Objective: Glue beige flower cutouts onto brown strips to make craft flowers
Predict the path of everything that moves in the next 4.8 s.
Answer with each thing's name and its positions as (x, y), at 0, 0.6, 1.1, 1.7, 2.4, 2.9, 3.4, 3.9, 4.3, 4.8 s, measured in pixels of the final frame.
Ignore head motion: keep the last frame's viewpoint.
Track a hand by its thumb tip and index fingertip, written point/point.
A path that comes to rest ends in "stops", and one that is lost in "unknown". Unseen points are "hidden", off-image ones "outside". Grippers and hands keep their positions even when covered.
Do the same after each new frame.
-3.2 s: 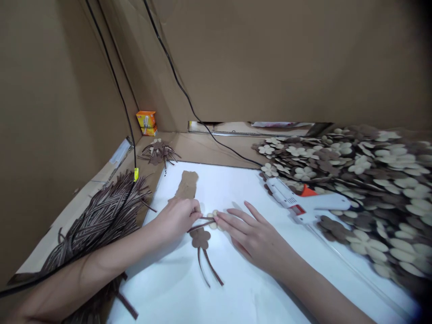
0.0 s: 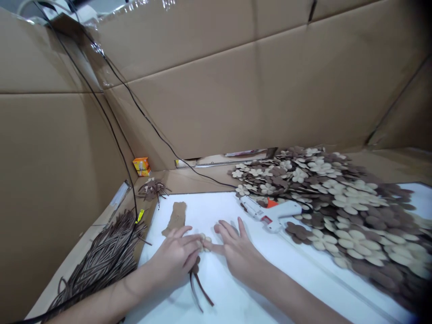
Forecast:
beige flower cutout: (206, 242) (206, 242) (206, 242) (202, 238) (195, 226) (197, 232) (199, 233) (193, 230) (188, 218) (186, 215)
folded brown strip: hidden hidden (194, 245) (193, 251) (191, 241) (197, 248) (195, 244) (189, 234) (185, 223) (183, 222)
white hot glue gun: (269, 212) (269, 212) (269, 212) (269, 212) (269, 212) (269, 212) (269, 212) (266, 215) (291, 197) (238, 245)
left hand: (196, 251)/(206, 247) (197, 255)/(206, 249) (191, 241)/(198, 238) (201, 239)/(200, 243) (193, 225)/(195, 236) (197, 233)/(192, 242) (196, 230)/(194, 241) (187, 225)/(190, 234) (182, 216)/(185, 222) (178, 212)/(180, 227)
right hand: (223, 248)/(202, 241) (240, 255)/(205, 238) (219, 243)/(210, 231) (202, 230)/(204, 237) (194, 230)/(198, 238) (198, 234)/(203, 241) (204, 231)/(205, 241) (287, 218)/(266, 208) (282, 204)/(277, 196) (245, 231)/(228, 229)

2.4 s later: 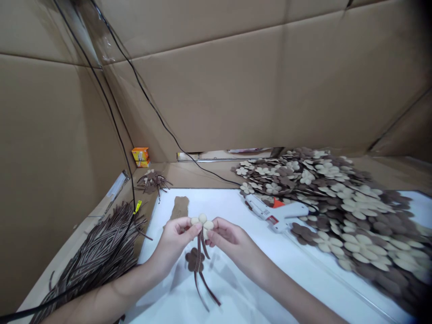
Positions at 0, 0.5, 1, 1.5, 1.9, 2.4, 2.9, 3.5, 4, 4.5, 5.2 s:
beige flower cutout: (203, 224) (205, 230) (208, 232) (199, 227) (194, 215) (192, 211) (193, 211) stops
folded brown strip: (201, 241) (207, 248) (206, 245) (198, 234) (193, 221) (191, 221) (193, 219) (193, 220) stops
white hot glue gun: (276, 213) (276, 213) (276, 213) (270, 214) (303, 199) (250, 245) (242, 252) (242, 254) stops
left hand: (203, 224)/(204, 235) (207, 233)/(200, 241) (208, 230)/(204, 241) (196, 224)/(198, 233) (189, 213)/(192, 220) (186, 209)/(188, 225) (188, 209)/(188, 228) (188, 211)/(189, 229) (188, 211)/(191, 227) stops
right hand: (206, 230)/(209, 238) (209, 234)/(214, 241) (215, 231)/(217, 241) (292, 218)/(271, 207) (293, 206)/(288, 196) (260, 233)/(241, 230) (274, 246)/(242, 238) (269, 245)/(248, 242) (279, 249)/(249, 241) (282, 256)/(251, 243) (282, 257)/(252, 243)

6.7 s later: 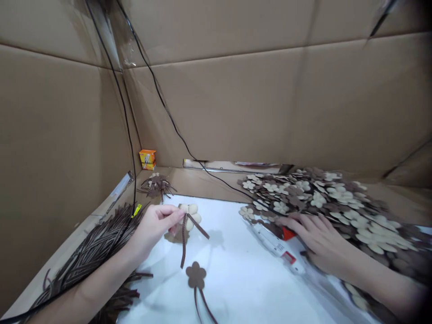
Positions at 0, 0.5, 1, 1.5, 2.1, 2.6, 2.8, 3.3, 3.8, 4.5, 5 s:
beige flower cutout: (190, 215) (201, 232) (203, 232) (191, 216) (197, 222) (195, 222) (196, 223) (193, 221) (194, 222) (189, 219) (190, 221)
folded brown strip: (187, 222) (198, 240) (200, 246) (191, 227) (200, 233) (200, 234) (200, 234) (200, 235) (202, 239) (196, 234) (195, 234)
left hand: (184, 210)/(176, 231) (198, 227)/(196, 243) (201, 228)/(197, 244) (189, 211)/(183, 225) (191, 216)/(196, 225) (193, 222)/(196, 222) (193, 221)/(197, 221) (192, 218)/(195, 221) (194, 220)/(196, 224) (191, 215)/(191, 220) (191, 215)/(190, 224)
right hand: (306, 240)/(277, 223) (216, 236)/(221, 249) (234, 267)/(240, 304) (243, 258)/(244, 276) (199, 244)/(204, 257) (200, 244)/(207, 259) (201, 243)/(208, 258) (207, 247)/(210, 253) (198, 232)/(199, 239) (196, 242)/(198, 251) (195, 243)/(199, 249)

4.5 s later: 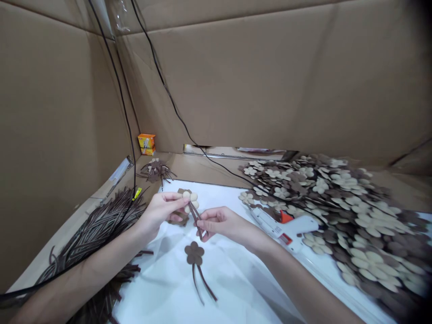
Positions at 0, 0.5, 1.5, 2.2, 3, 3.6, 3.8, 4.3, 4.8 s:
beige flower cutout: (190, 202) (191, 204) (199, 214) (200, 213) (200, 215) (199, 215) (199, 214) (198, 208) (195, 210)
folded brown strip: (196, 216) (195, 216) (206, 231) (209, 233) (207, 237) (205, 234) (204, 232) (205, 230) (207, 234)
left hand: (191, 198)/(192, 202) (191, 198)/(191, 207) (200, 209)/(198, 219) (200, 211)/(200, 221) (202, 212)/(198, 217) (201, 211)/(197, 218) (200, 210)/(196, 216) (199, 207)/(198, 208) (203, 217)/(201, 209)
right hand: (196, 223)/(198, 232) (195, 224)/(198, 230) (196, 214)/(203, 213) (201, 217)/(201, 213) (198, 221)/(202, 223) (204, 218)/(203, 225) (206, 215)/(206, 222) (199, 215)/(202, 209) (199, 216)/(203, 207)

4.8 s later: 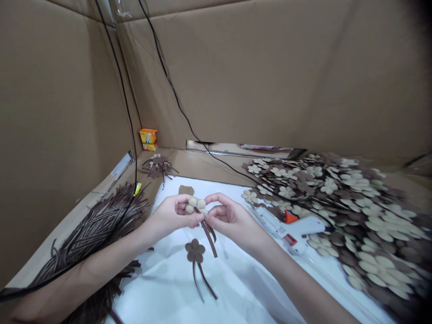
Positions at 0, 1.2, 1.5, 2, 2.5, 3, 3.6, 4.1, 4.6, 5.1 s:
beige flower cutout: (196, 208) (196, 209) (196, 205) (197, 212) (198, 215) (199, 216) (201, 217) stops
folded brown strip: (209, 232) (208, 232) (206, 207) (208, 211) (208, 208) (207, 211) (209, 212) stops
left hand: (205, 215)/(203, 207) (205, 214)/(204, 209) (199, 201)/(201, 203) (199, 208)/(201, 211) (202, 207)/(205, 217) (204, 207)/(205, 219) (207, 216)/(208, 217) stops
right hand: (201, 215)/(205, 205) (205, 211)/(207, 201) (210, 207)/(216, 194) (208, 211)/(210, 209) (210, 213)/(211, 217) (210, 212)/(211, 218) (214, 210)/(215, 213) (220, 206)/(221, 212) stops

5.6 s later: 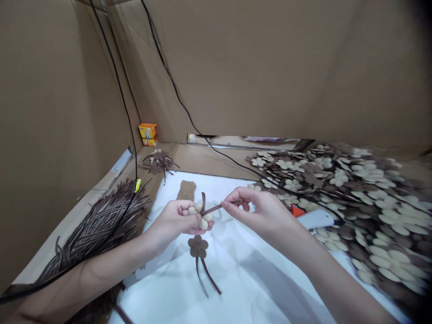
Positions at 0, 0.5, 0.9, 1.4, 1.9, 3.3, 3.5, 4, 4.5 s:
beige flower cutout: (200, 216) (201, 218) (199, 217) (190, 212) (185, 211) (188, 216) (190, 216) (190, 218) (191, 220)
folded brown strip: (211, 210) (210, 211) (210, 211) (203, 218) (197, 225) (207, 216) stops
left hand: (208, 215)/(209, 217) (207, 219)/(209, 220) (205, 217)/(207, 218) (188, 219)/(196, 218) (184, 219)/(181, 219) (200, 218)/(201, 217) (200, 215)/(202, 217) (200, 217)/(202, 220) (199, 215)/(200, 222)
right hand: (226, 203)/(226, 210) (225, 204)/(226, 212) (226, 204)/(226, 211) (219, 222)/(203, 198) (189, 232)/(195, 243) (204, 218)/(207, 232) (204, 218)/(213, 237) (203, 222)/(210, 239) (204, 223)/(210, 238)

